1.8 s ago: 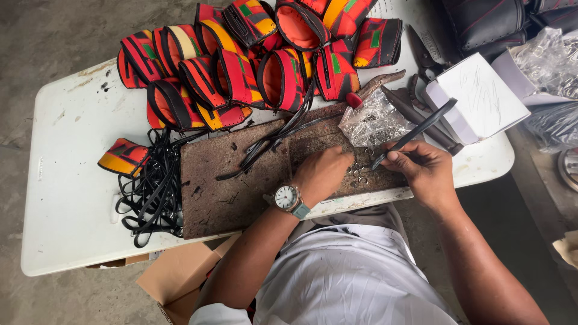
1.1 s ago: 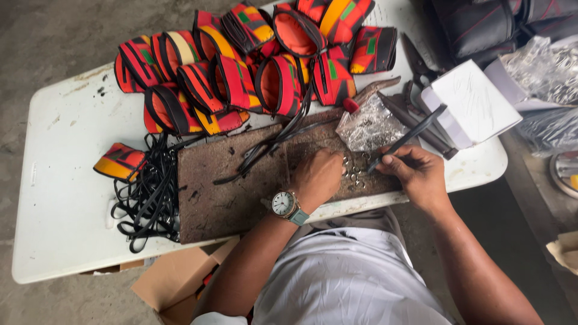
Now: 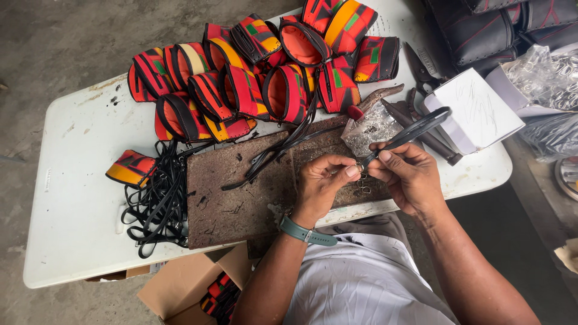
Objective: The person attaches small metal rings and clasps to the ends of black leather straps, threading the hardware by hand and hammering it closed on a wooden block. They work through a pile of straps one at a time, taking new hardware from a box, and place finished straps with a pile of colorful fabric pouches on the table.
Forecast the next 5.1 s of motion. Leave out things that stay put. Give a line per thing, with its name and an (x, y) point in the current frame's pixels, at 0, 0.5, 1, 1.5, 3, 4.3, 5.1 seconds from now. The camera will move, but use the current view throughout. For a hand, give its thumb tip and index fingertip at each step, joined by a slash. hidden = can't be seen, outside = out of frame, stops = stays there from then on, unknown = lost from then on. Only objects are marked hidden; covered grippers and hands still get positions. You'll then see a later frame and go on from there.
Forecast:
black leather strap loop: (408, 134) (399, 135) (397, 134) (388, 130) (390, 132) (350, 143) (352, 147)
white cardboard box of rivets: (472, 112) (472, 112) (472, 112) (472, 112) (472, 112) (457, 112) (454, 108)
left hand: (353, 169)/(353, 163) (350, 167)/(349, 156) (351, 169)/(343, 165) (352, 166)/(346, 162) (354, 176)/(353, 161) (327, 178)/(324, 174) (329, 180)/(327, 177)
right hand: (387, 154)/(384, 151) (379, 157)/(375, 152) (363, 175)/(362, 166) (367, 156)/(370, 153) (365, 171)/(377, 152) (529, 73)/(532, 53) (470, 91)/(470, 71)

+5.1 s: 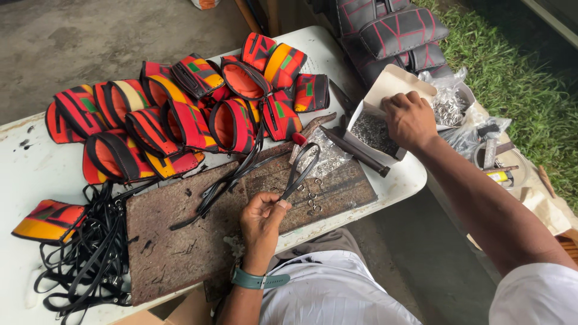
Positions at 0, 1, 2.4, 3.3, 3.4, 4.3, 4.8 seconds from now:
black leather strap loop: (301, 170) (291, 170) (314, 189) (311, 199) (297, 206) (312, 199) (294, 206)
white cardboard box of rivets: (377, 129) (371, 122) (366, 126) stops
left hand: (283, 203)/(281, 200) (275, 207)/(271, 202) (282, 219)/(284, 221) (278, 222)/(278, 222) (280, 221)/(279, 220) (264, 224)/(283, 209) (268, 222)/(285, 208)
right hand: (386, 116)/(384, 100) (378, 112)/(382, 88) (380, 122)/(375, 119) (333, 190)/(327, 186) (310, 199)/(303, 198) (302, 227)/(298, 221) (300, 215)/(299, 209)

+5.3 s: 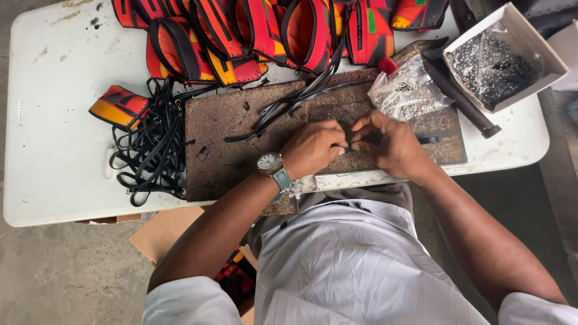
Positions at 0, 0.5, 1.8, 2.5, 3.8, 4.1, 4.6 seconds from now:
black leather strap loop: (423, 140) (431, 139) (432, 128) (415, 136) (393, 130) stops
white cardboard box of rivets: (503, 60) (503, 60) (503, 60) (503, 60) outside outside outside
left hand: (345, 151)/(344, 146) (351, 142)/(345, 140) (345, 151)/(348, 142) (348, 149)/(339, 146) (343, 140)/(339, 125) (279, 157)/(280, 150) (251, 93)/(247, 93)
right hand: (358, 146)/(358, 130) (363, 141)/(365, 124) (356, 145)/(352, 118) (368, 152)/(359, 136) (499, 60)/(494, 50) (472, 49)/(479, 41) (428, 56)/(434, 45)

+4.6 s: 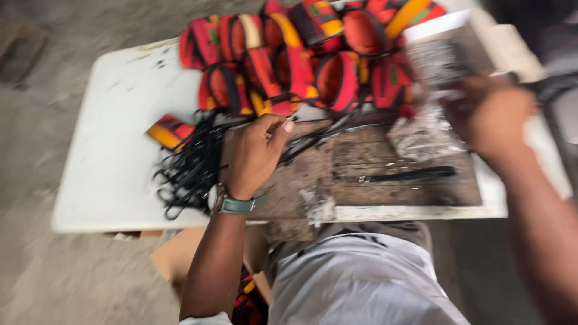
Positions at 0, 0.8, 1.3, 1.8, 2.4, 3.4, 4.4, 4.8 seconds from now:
white cardboard box of rivets: (449, 54) (373, 70) (372, 72) (376, 64) (387, 63) (446, 39) (425, 52) (489, 65)
clear plastic bag of metal rings: (424, 135) (424, 135) (413, 131) (440, 110) (502, 111) (533, 153) (517, 148) (517, 148)
left hand: (288, 126)/(283, 127) (338, 72)/(342, 76) (337, 71)/(344, 72) (339, 65)/(346, 67) (353, 63)/(360, 65) (406, 42)/(412, 43) (389, 47)/(395, 48) (446, 65)/(449, 64)
right hand: (445, 106)/(451, 97) (485, 144)/(482, 121) (422, 136)/(419, 111) (457, 108)/(462, 101) (528, 117)/(533, 109) (559, 159)/(561, 153) (575, 148)/outside outside

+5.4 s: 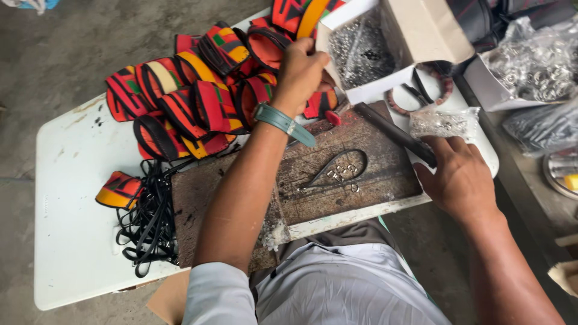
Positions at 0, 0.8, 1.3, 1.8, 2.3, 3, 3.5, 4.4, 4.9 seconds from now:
white cardboard box of rivets: (368, 50) (376, 85) (376, 85) (376, 85) (404, 92) (432, 92) (446, 78) hidden hidden
left hand: (326, 55)/(329, 54) (214, 103)/(222, 113) (218, 225)/(192, 205) (261, 129)/(266, 105) (315, 100)/(321, 101) (331, 106)/(315, 128) (312, 114)/(298, 132) (401, 117)/(411, 109) (209, 164)/(201, 171)
right hand: (418, 169)/(426, 140) (378, 161)/(383, 142) (294, 174)/(284, 150) (339, 128)/(324, 88) (385, 121)/(371, 94) (416, 133)/(406, 107) (433, 119)/(423, 94) unknown

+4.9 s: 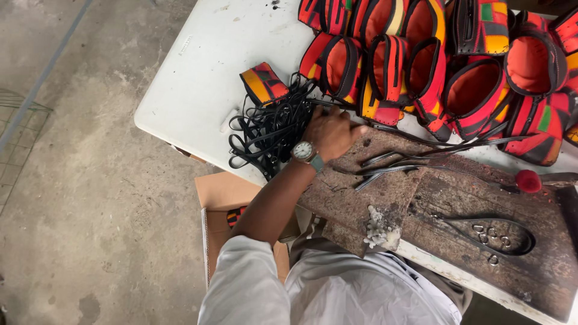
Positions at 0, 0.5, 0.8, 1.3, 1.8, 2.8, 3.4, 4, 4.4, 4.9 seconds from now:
black leather strap loop: (488, 233) (488, 233) (488, 233) (488, 233) (488, 233) (488, 233) (488, 233) (483, 227) (492, 242) (504, 261)
brown rectangular work board: (361, 185) (361, 185) (361, 185) (352, 182) (359, 197) (379, 202) (372, 200) (367, 187) stops
metal punch rod: hidden hidden hidden hidden hidden (302, 151) (304, 127) (420, 228) (420, 206) (446, 192)
left hand: (369, 128)/(348, 125) (365, 122)/(352, 113) (273, 189)/(260, 189) (289, 191)/(288, 187) (298, 206)/(303, 174) (290, 156)/(289, 155) (296, 135)/(288, 131) (418, 231)/(425, 221) (426, 218)/(422, 206) (449, 199)/(449, 188)

